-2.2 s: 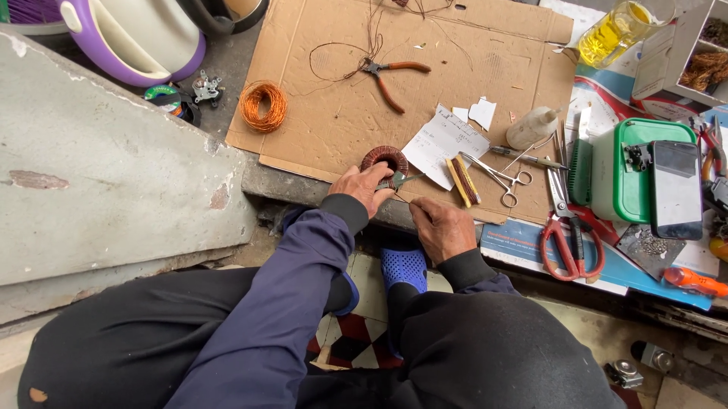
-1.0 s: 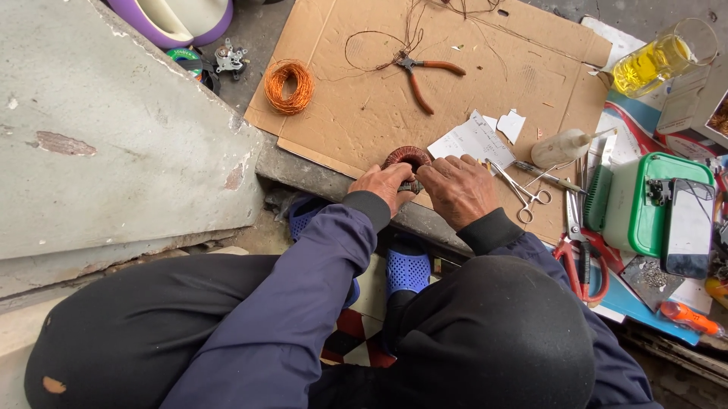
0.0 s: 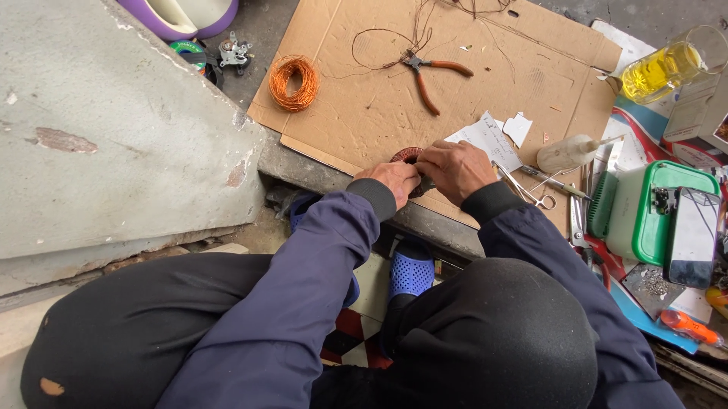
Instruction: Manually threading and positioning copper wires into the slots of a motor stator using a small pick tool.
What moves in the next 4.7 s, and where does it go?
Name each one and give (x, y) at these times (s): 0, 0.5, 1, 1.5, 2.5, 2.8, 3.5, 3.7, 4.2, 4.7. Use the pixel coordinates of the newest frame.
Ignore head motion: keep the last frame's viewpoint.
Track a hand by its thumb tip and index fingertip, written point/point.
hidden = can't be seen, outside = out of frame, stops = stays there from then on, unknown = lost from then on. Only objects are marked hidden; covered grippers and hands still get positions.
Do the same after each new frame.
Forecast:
left hand: (416, 178)/(417, 182) (412, 170)/(417, 172) (421, 180)/(416, 174) (421, 169)/(415, 172) (420, 165)/(412, 169) stops
right hand: (421, 163)/(424, 169) (422, 158)/(422, 160) (417, 160)/(423, 167) (473, 161)/(467, 171) (431, 192)/(420, 191) (424, 193)/(430, 190) (435, 181)/(438, 183) stops

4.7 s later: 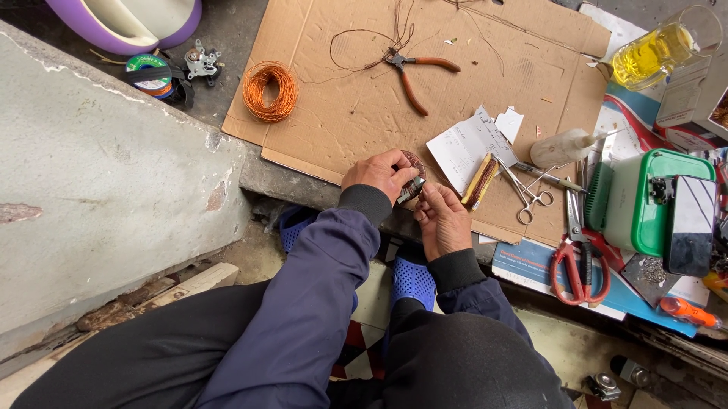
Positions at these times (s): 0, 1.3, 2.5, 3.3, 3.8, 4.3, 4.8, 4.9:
red-handled scissors: (578, 245) (578, 245) (551, 285) (460, 238) (461, 236) stops
right hand: (428, 186)/(429, 188) (462, 214)/(454, 216) (541, 322)/(537, 303) (437, 259)/(472, 250) (442, 255)/(474, 250) stops

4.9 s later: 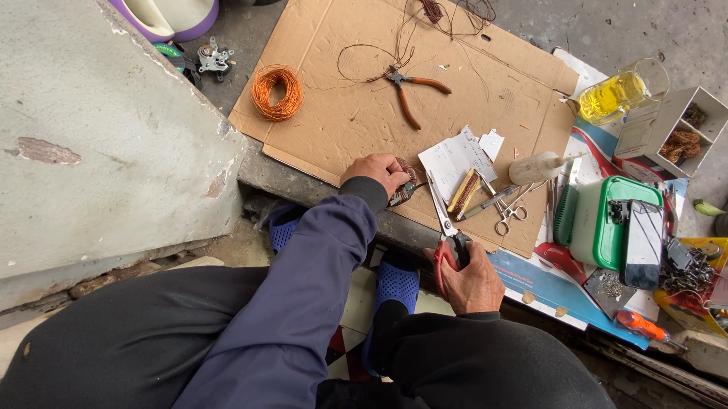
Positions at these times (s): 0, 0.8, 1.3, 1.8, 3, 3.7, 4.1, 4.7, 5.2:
red-handled scissors: (450, 237) (526, 278) (553, 260) stops
right hand: (429, 254)/(458, 254) (504, 283)/(535, 299) (433, 204)/(424, 208) (418, 187)/(413, 195) (410, 197)/(414, 199) (412, 193)/(415, 195) (409, 194)/(413, 196) (429, 192)/(412, 180) (420, 204)/(408, 201)

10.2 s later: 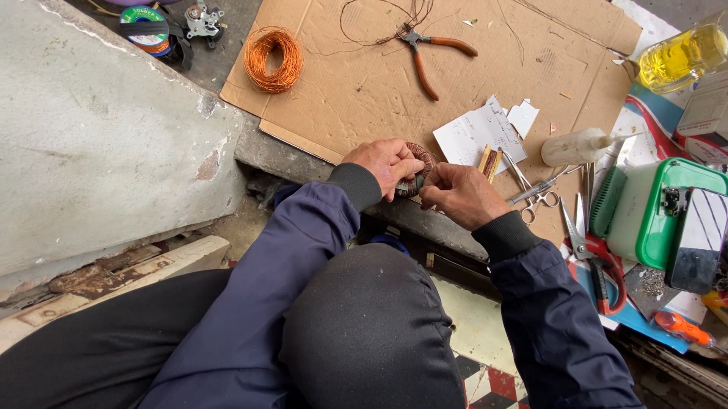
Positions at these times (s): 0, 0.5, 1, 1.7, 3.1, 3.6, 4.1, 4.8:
left hand: (417, 167)/(409, 176) (418, 167)/(410, 174) (420, 166)/(411, 174) (419, 164)/(410, 173) (409, 207)/(412, 182) stops

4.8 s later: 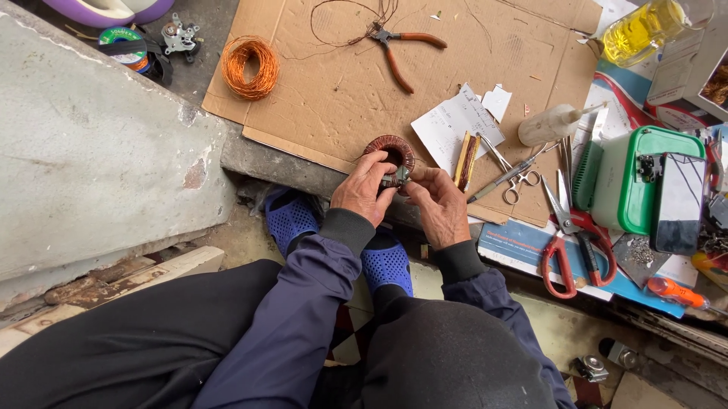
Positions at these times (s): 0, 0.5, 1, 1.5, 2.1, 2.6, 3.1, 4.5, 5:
right hand: (411, 186)/(412, 176) (406, 183)/(411, 176) (404, 197)/(408, 188) (398, 195)/(401, 195) (420, 192)/(414, 179) (411, 186)/(413, 177) (404, 183)/(409, 178) (403, 180)/(405, 182) (401, 177)/(405, 177)

